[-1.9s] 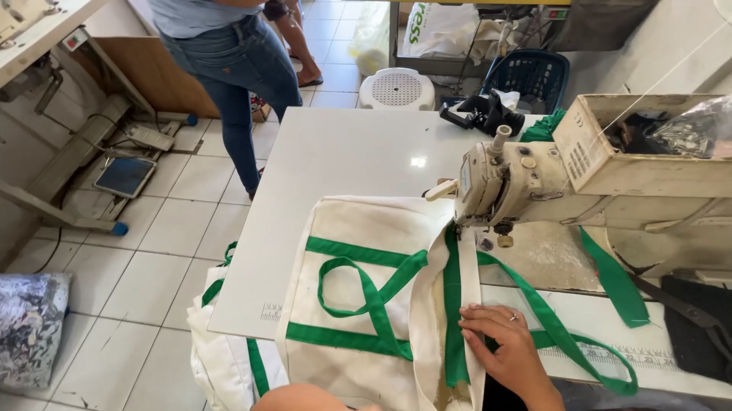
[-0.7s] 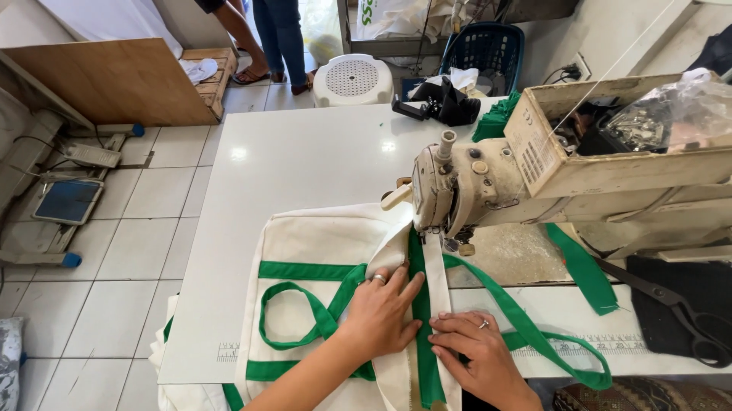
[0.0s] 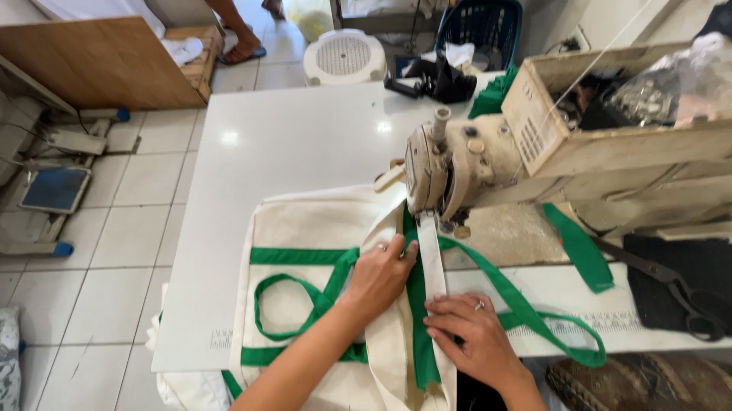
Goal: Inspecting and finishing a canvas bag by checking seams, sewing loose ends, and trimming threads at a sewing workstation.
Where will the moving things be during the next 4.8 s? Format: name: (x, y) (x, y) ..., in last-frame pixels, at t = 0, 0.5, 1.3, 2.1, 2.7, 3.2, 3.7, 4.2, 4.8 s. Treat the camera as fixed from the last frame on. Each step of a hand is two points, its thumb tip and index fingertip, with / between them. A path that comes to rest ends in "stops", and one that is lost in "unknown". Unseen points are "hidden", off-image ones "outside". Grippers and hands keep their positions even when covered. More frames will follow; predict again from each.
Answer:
white canvas tote bag with green straps: (341, 295) (348, 293) (344, 293) (343, 296) (344, 305) (357, 312) (351, 307) (354, 300) (348, 291)
large black scissors: (661, 275) (661, 275) (657, 256) (498, 263) (524, 291) (681, 260) (669, 260) stops
left hand: (408, 256)/(412, 244) (413, 264)/(410, 244) (407, 249)/(405, 250) (408, 257)/(407, 253) (381, 249)/(389, 251) (214, 317)/(172, 299) (441, 367)/(445, 350) (448, 394)/(442, 359) (442, 409)/(439, 369)
right hand: (429, 327)/(423, 322) (426, 326)/(426, 322) (640, 266)/(636, 243) (448, 262)/(461, 252) (485, 285)/(499, 277) (664, 274)/(627, 252) (522, 361)/(513, 354) outside/(447, 407) outside/(436, 405)

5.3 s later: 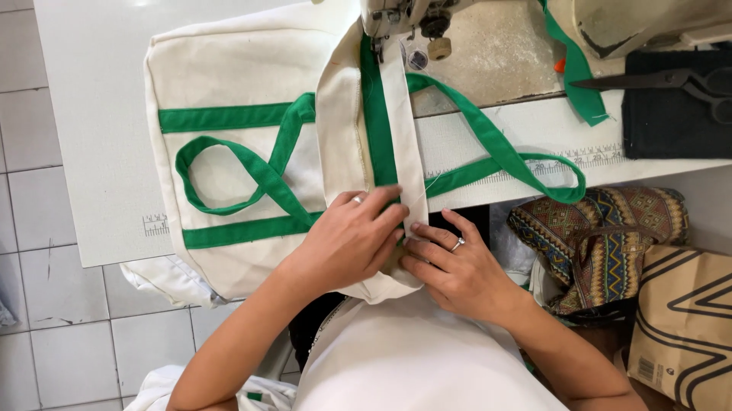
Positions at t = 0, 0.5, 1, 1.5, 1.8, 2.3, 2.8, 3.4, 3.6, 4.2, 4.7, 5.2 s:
white canvas tote bag with green straps: (292, 154) (288, 154) (291, 155) (289, 145) (290, 138) (290, 132) (287, 130) (288, 131) (286, 129) (286, 125) (278, 103) (275, 87)
left hand: (401, 230)/(400, 213) (393, 198)/(387, 193) (392, 156)/(389, 91) (390, 150)/(384, 85) (381, 131)/(379, 82) (387, 185)/(386, 153) (380, 195)/(394, 158) (371, 198)/(384, 174) (386, 189)/(395, 133) (379, 185)/(391, 125) (364, 156)/(377, 103) (356, 146)/(373, 103)
right hand: (415, 266)/(400, 262) (402, 200)/(398, 166) (394, 205)/(386, 119) (396, 192)/(386, 104) (392, 176)/(381, 87) (396, 194)/(394, 140) (394, 199)/(393, 140) (391, 200)/(387, 148) (391, 199)/(389, 151) (390, 189)/(386, 141) (384, 159)/(378, 118) (382, 141)/(371, 102)

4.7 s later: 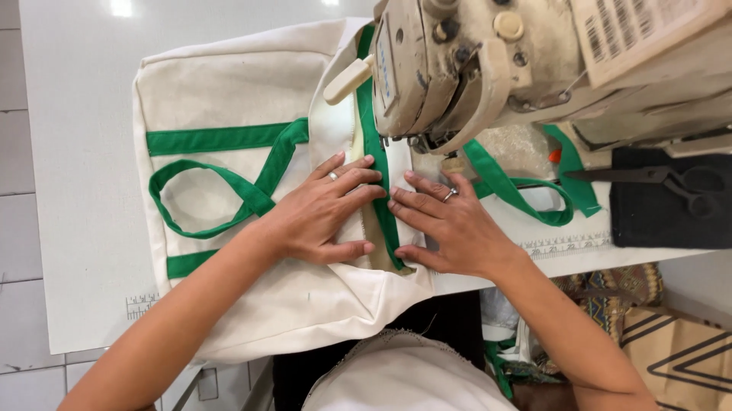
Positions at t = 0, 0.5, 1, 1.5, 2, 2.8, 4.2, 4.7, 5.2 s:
white canvas tote bag with green straps: (286, 185) (283, 170) (285, 176) (286, 180) (281, 187) (277, 192) (291, 181) (290, 184) (284, 181)
left hand: (373, 249)/(386, 192) (363, 232)/(382, 190) (376, 275)/(377, 258) (382, 271)/(377, 259) (365, 276)/(377, 259) (384, 277)/(374, 256) (359, 232)/(366, 233) (368, 252)/(380, 227) (375, 242)/(382, 226)
right hand: (392, 251)/(388, 210) (391, 233)/(382, 195) (413, 261)/(397, 248) (403, 240)/(403, 236) (444, 345)/(447, 344) (403, 288)/(388, 263) (395, 284)/(395, 245) (395, 284)/(411, 243) (398, 280)/(414, 256)

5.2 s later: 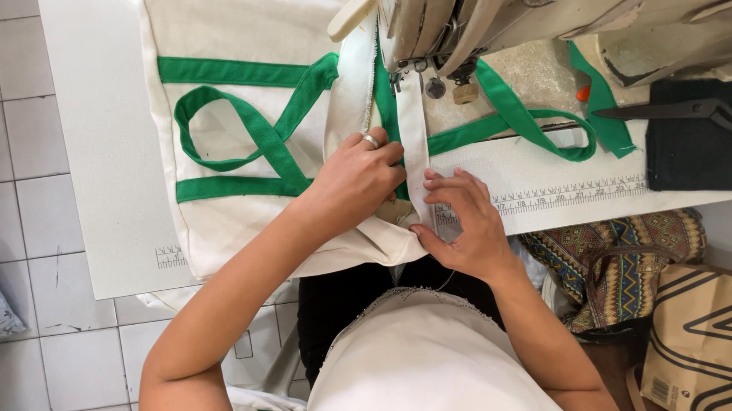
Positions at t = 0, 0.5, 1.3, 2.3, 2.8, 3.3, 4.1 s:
left hand: (388, 193)/(394, 177) (402, 165)/(394, 173) (416, 174)/(406, 180) (406, 168)/(401, 169) (407, 177)/(405, 166) (412, 171)/(407, 176) (403, 230)/(405, 189)
right hand: (410, 225)/(426, 200) (420, 192)/(430, 186) (436, 184)/(440, 189) (429, 188)/(435, 162) (416, 174)/(414, 171) (427, 181)/(422, 184) (442, 208)/(441, 178)

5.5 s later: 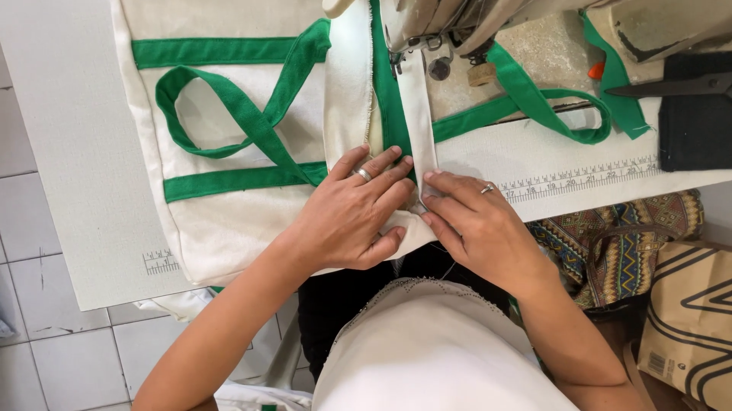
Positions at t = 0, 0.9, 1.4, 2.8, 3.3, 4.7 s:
left hand: (403, 232)/(414, 185) (409, 233)/(411, 183) (407, 224)/(414, 177) (407, 216)/(408, 177) (400, 169)/(399, 174) (410, 229)/(413, 181)
right hand: (420, 213)/(423, 204) (413, 244)/(422, 218) (425, 234)/(428, 217) (416, 246)/(417, 218) (415, 246)/(430, 218) (412, 241)/(420, 210)

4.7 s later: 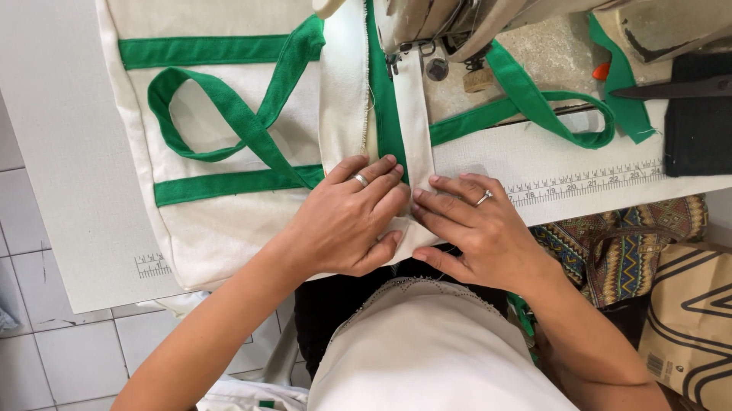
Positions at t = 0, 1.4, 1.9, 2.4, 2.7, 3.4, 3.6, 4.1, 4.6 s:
white canvas tote bag with green straps: (272, 123) (277, 121) (278, 121) (278, 120) (276, 118) (271, 97) (265, 87) (259, 58) (257, 29)
left hand: (405, 238)/(408, 188) (381, 184)/(395, 176) (407, 163)/(397, 183) (409, 211)/(408, 174) (406, 209)/(409, 174) (397, 201)/(406, 153) (396, 188)/(405, 141) (390, 154)/(399, 110) (385, 124)/(396, 86)
right hand: (407, 250)/(416, 218) (415, 203)/(406, 141) (415, 201)/(409, 137) (414, 205)/(403, 153) (413, 205)/(402, 149) (413, 184)/(403, 129) (412, 169)/(400, 115) (415, 144)/(424, 83) (407, 104)/(430, 56)

